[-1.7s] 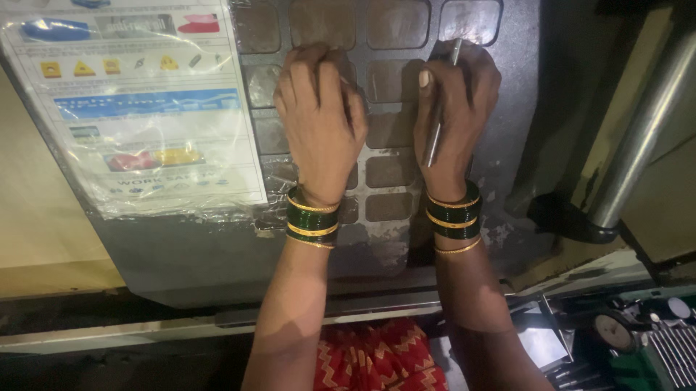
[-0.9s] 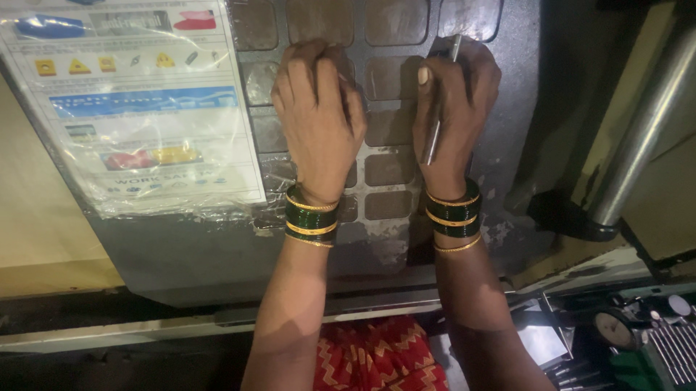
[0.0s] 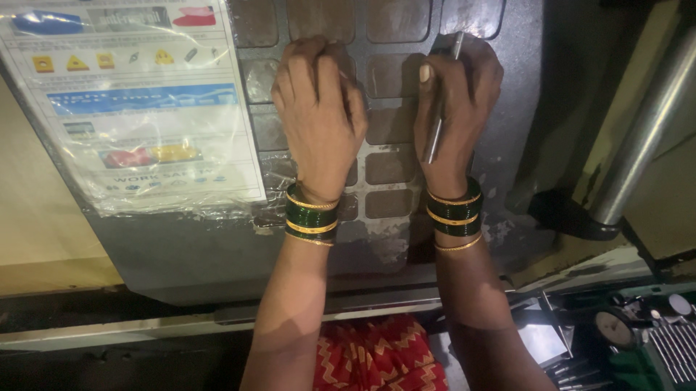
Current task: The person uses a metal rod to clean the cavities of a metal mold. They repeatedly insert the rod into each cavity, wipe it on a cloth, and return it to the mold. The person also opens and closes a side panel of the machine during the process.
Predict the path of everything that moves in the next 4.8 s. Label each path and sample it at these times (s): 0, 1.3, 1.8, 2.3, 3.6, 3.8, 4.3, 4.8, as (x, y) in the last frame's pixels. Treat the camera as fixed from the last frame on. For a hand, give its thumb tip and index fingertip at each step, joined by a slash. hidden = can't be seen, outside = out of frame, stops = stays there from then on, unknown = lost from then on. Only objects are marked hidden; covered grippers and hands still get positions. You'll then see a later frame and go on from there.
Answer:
left hand: (346, 80)/(334, 49) (347, 83)/(334, 52) (348, 84)/(334, 50) (349, 83)/(334, 52) (347, 80)/(335, 50) (348, 83)/(336, 53) (354, 92)/(353, 52) (353, 89)/(360, 40)

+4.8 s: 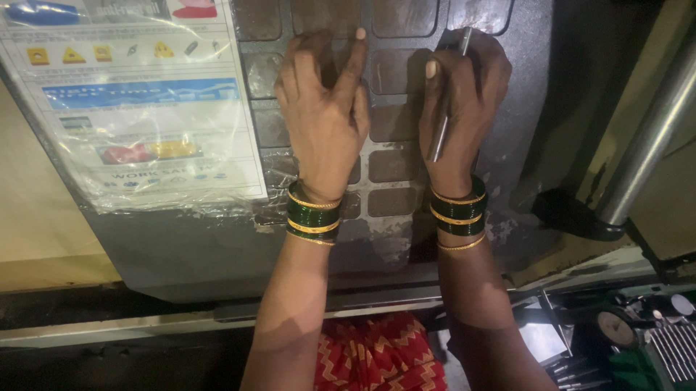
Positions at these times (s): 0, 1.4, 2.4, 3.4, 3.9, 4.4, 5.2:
grey sliding machine door with grid window: (391, 165) (391, 165) (391, 165) (391, 165) (391, 165) (380, 169) (305, 173)
plain steel rod: (450, 96) (448, 90) (450, 95) (450, 94) (498, 93) (660, 238) (555, 250)
left hand: (354, 85)/(361, 34) (354, 62)/(337, 66) (350, 64)/(341, 54) (353, 83)/(351, 35) (356, 82)/(353, 35) (340, 175)/(336, 169) (432, 254)/(428, 234)
right hand: (431, 65)/(438, 61) (429, 61)/(437, 53) (428, 64)/(439, 58) (429, 62)/(438, 57) (532, 78)/(472, 55) (642, 210)/(650, 182) (536, 223)/(510, 222)

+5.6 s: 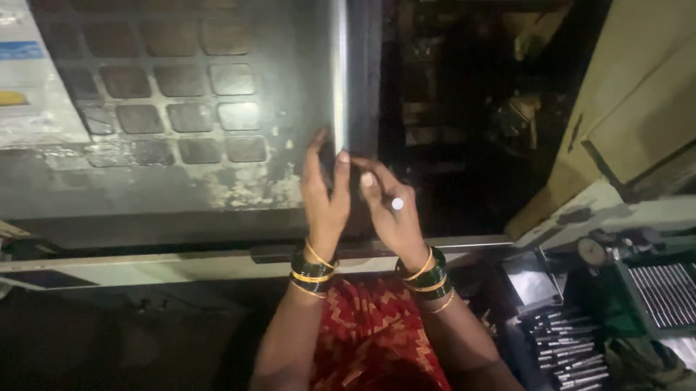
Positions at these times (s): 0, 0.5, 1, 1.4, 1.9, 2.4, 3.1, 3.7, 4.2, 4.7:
grey sliding machine door with grid window: (190, 117) (103, 113) (112, 107) (116, 105) (118, 108) (112, 114) (114, 115) (113, 115) (112, 122) (109, 116)
plain steel rod: (396, 203) (387, 189) (361, 145) (341, 115) (369, 130) (350, 140) (343, 100) (336, 94) (335, 102) (330, 101)
machined steel rod: hidden (323, 93) (323, 93) (330, 94) (360, 119) (363, 112) (363, 95) (353, 89) (358, 112) (345, 114)
left hand: (343, 154)/(323, 129) (264, 139)/(247, 145) (284, 147)/(262, 142) (288, 159)/(252, 141) (287, 160)/(262, 145) (286, 160)/(263, 149) (288, 169)/(253, 152) stops
right hand: (363, 175)/(356, 160) (375, 171)/(366, 178) (344, 134)/(343, 134) (327, 100)/(326, 115) (381, 112)/(368, 122) (354, 112)/(345, 131) (355, 93)/(345, 99) (345, 88)/(331, 98) (338, 121)/(355, 107) (326, 132)/(344, 104)

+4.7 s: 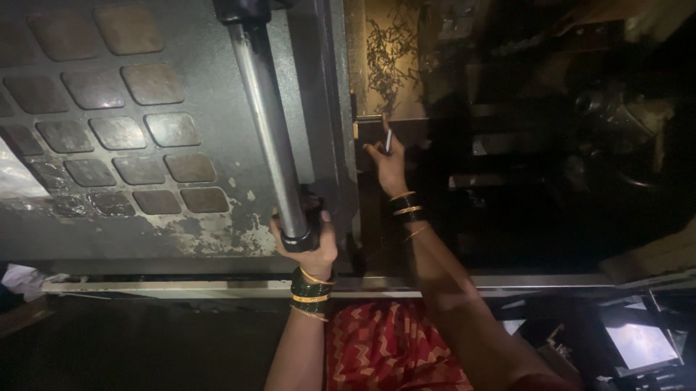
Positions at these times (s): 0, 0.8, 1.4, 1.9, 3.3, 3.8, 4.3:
grey sliding machine door with grid window: (139, 169) (143, 177) (154, 174) (235, 184) (428, 142) hidden hidden
machined steel rod: (388, 142) (392, 134) (669, 215) outside outside outside outside
left hand: (323, 217)/(288, 199) (316, 202)/(291, 191) (306, 189)/(284, 179) (410, 213)/(390, 195) (665, 244)/(664, 182) (620, 354)/(622, 338) outside/(625, 381)
right hand: (366, 149)/(386, 116) (383, 143)/(388, 127) (590, 159)/(604, 140) outside outside outside (672, 365)/(667, 353)

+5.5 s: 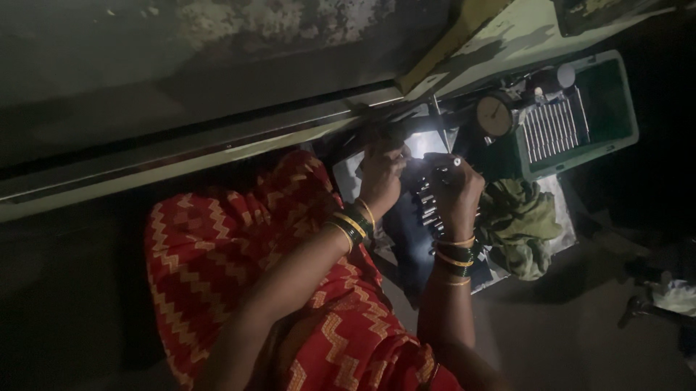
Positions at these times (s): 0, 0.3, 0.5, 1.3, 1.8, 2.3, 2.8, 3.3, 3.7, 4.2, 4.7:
machined steel rod: (452, 164) (451, 159) (454, 156) (447, 151) (448, 149) (449, 160) (495, 201) (506, 279) (481, 257) (470, 220) (404, 200)
square metal gauge with hole: hidden hidden hidden hidden hidden hidden hidden (478, 266) (484, 250) (460, 234) (416, 189)
left hand: (398, 163)/(410, 163) (396, 159)/(408, 154) (400, 155)/(412, 152) (399, 143)/(411, 114) (401, 141)/(415, 112) (405, 143)/(412, 123) (437, 226)/(437, 206) (434, 239)/(437, 232) (424, 239)/(426, 232) (418, 229)/(412, 230) (353, 179)/(364, 188)
right hand: (431, 168)/(431, 157) (429, 160)/(432, 153) (433, 153)/(438, 148) (438, 139)/(442, 136) (436, 136)/(444, 131) (436, 148)/(437, 142) (479, 204)/(470, 202) (471, 261)/(490, 253) (472, 257)/(489, 247) (453, 231)/(459, 217) (428, 191)/(407, 186)

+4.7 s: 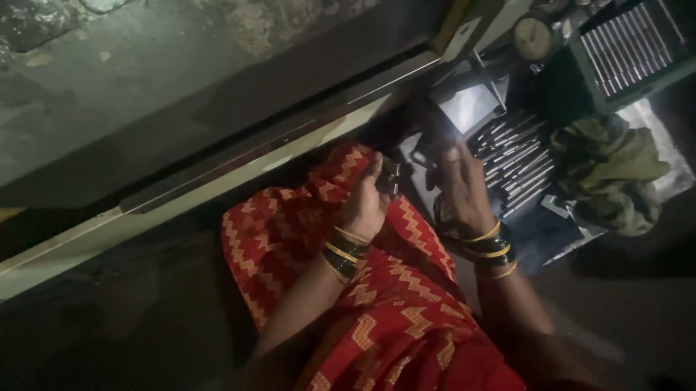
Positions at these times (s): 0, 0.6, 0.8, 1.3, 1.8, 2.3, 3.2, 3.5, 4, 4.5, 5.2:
machined steel rod: (426, 164) (393, 176) (386, 182) (378, 185) (376, 184) (375, 189) (424, 175) (498, 186) (551, 193) (549, 193) (445, 162)
square metal gauge with hole: (433, 150) (387, 186) (384, 184) (380, 193) (380, 189) (382, 182) (416, 181) (496, 206) (533, 228) (533, 228) hidden
flat metal snap gauge: (557, 206) (557, 206) (557, 206) (557, 206) (557, 206) (557, 206) (557, 206) (563, 207) (570, 208) (556, 196) (419, 155)
left hand: (375, 154)/(390, 161) (364, 167)/(390, 158) (392, 171)/(383, 155) (381, 162)/(389, 169) (366, 161)/(371, 167) (384, 182)/(379, 160) (387, 160)/(398, 179) (425, 176)/(433, 186) (452, 195)/(452, 202) (451, 195)/(451, 197) (422, 182)/(420, 170)
right hand: (450, 148)/(428, 148) (404, 156)/(409, 135) (395, 164)/(397, 140) (391, 169)/(391, 134) (387, 164)/(385, 138) (361, 205)/(382, 144) (406, 182)/(407, 138) (491, 203)/(487, 176) (552, 204)/(558, 195) (544, 195)/(559, 178) (442, 179)/(437, 151)

